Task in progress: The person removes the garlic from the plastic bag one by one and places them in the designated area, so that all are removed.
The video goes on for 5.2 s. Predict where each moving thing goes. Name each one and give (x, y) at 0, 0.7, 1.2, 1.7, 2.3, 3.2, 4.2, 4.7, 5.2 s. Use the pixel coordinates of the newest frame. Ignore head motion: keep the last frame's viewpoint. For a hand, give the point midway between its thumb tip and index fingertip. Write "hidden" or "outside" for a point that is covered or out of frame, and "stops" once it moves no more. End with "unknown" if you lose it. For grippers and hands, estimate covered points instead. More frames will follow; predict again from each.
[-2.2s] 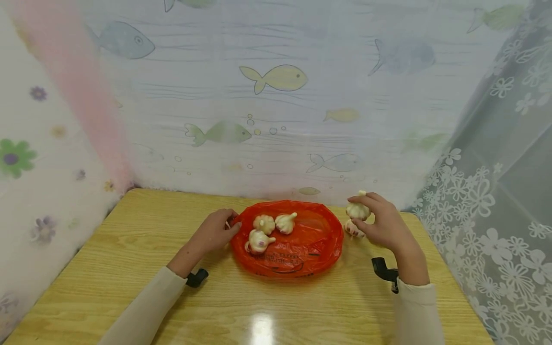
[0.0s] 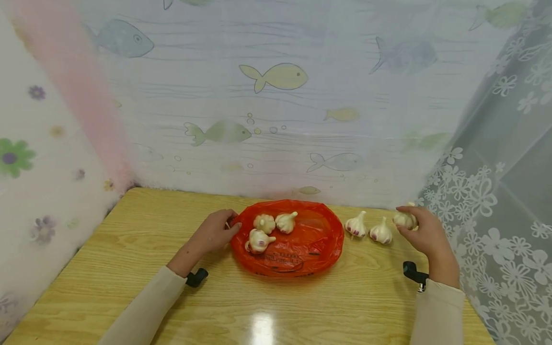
white garlic bulb: (405, 218) (406, 228) (405, 233) stops
right hand: (394, 217) (396, 228) (396, 231) (395, 227) (407, 212) (368, 198) (312, 213) (296, 218) (280, 230)

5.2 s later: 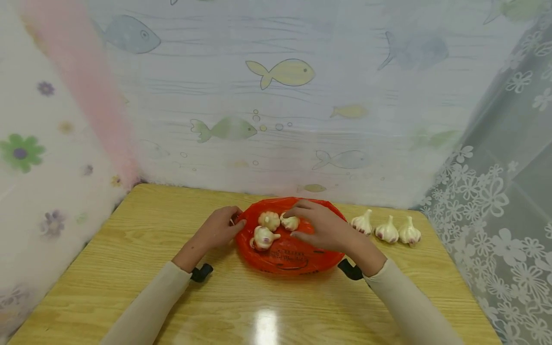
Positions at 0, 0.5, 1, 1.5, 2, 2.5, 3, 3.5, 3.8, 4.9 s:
white garlic bulb with purple marks: (264, 238) (264, 238) (264, 239) (267, 244) (271, 244) (278, 238) (286, 237) (298, 236) (306, 233) (341, 230)
right hand: (285, 228) (271, 235) (262, 242) (260, 246) (265, 247) (270, 241) (277, 241) (286, 239) (294, 235) (331, 229)

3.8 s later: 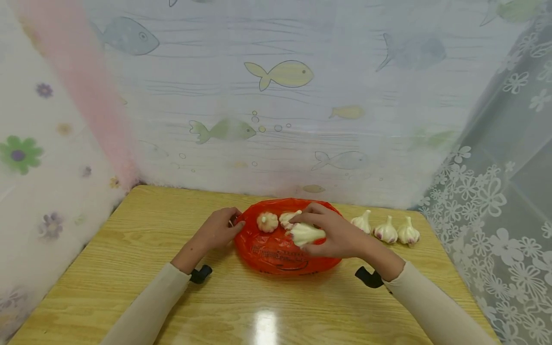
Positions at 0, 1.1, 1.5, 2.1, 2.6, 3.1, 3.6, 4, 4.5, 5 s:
white garlic bulb with purple marks: (305, 234) (340, 231) (353, 231) (371, 230) (369, 238) (365, 244) (365, 246) stops
right hand: (293, 235) (330, 230) (343, 230) (364, 230) (364, 238) (361, 242) (365, 250) (365, 252) (367, 252) (369, 248)

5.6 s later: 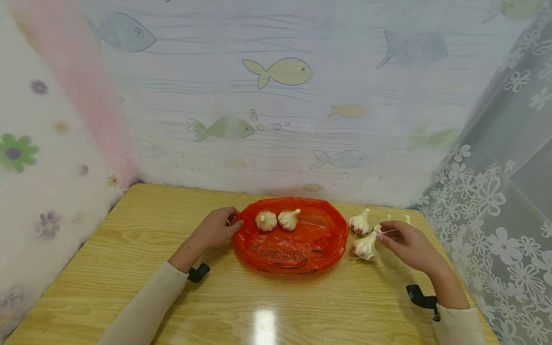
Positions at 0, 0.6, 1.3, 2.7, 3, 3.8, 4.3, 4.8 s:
white garlic bulb: (288, 219) (288, 219) (288, 219) (288, 219) (287, 222) (288, 234) (289, 229) (296, 224)
right hand: (375, 231) (360, 222) (319, 217) (286, 224) (284, 226) (279, 233) (282, 232) (288, 227)

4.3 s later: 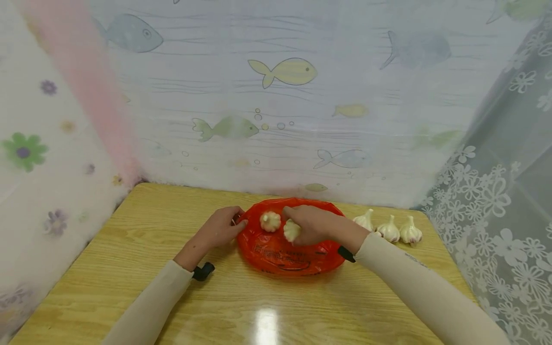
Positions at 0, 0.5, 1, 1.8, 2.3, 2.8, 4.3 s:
white garlic bulb: (293, 230) (301, 225) (316, 221) (341, 222) (361, 226) (377, 233) (397, 248)
right hand: (286, 233) (293, 227) (307, 223) (331, 224) (349, 226) (365, 231) (387, 246)

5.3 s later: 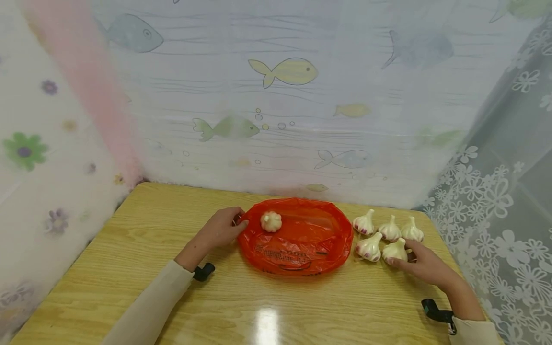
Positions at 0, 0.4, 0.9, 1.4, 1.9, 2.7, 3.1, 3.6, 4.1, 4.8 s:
right hand: (389, 252) (388, 253) (389, 254) (390, 244) (378, 231) (339, 217) (317, 217) (295, 218) (282, 222) (268, 228)

